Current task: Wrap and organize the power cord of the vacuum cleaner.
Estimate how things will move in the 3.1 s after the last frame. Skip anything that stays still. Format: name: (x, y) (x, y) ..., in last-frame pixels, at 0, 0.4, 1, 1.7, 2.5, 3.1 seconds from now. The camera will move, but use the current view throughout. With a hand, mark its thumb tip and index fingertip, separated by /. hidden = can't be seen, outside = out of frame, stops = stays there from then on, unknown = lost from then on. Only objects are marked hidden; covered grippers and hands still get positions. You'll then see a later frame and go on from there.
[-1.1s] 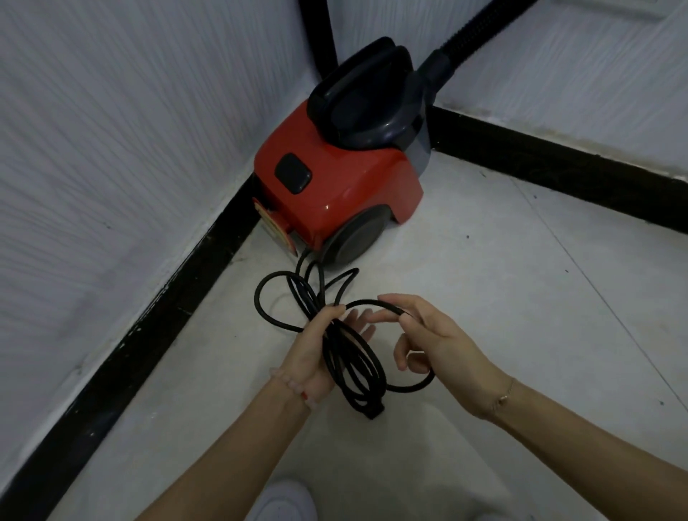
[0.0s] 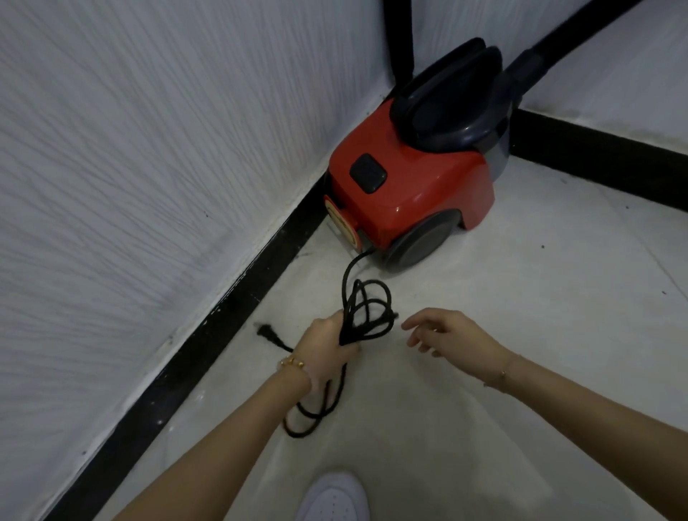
black power cord: (346, 342) (357, 331) (381, 354) (368, 319) (355, 311) (356, 283)
left hand: (355, 339)/(352, 325) (369, 320)/(368, 322) (392, 347)/(390, 332) (357, 316)/(359, 321) (352, 321)/(355, 302) (322, 272)/(333, 257)
right hand: (417, 329)/(400, 329) (404, 349)/(391, 349) (405, 351)/(406, 360) (422, 323)/(412, 321) (363, 367)/(380, 314) (360, 336)/(378, 287)

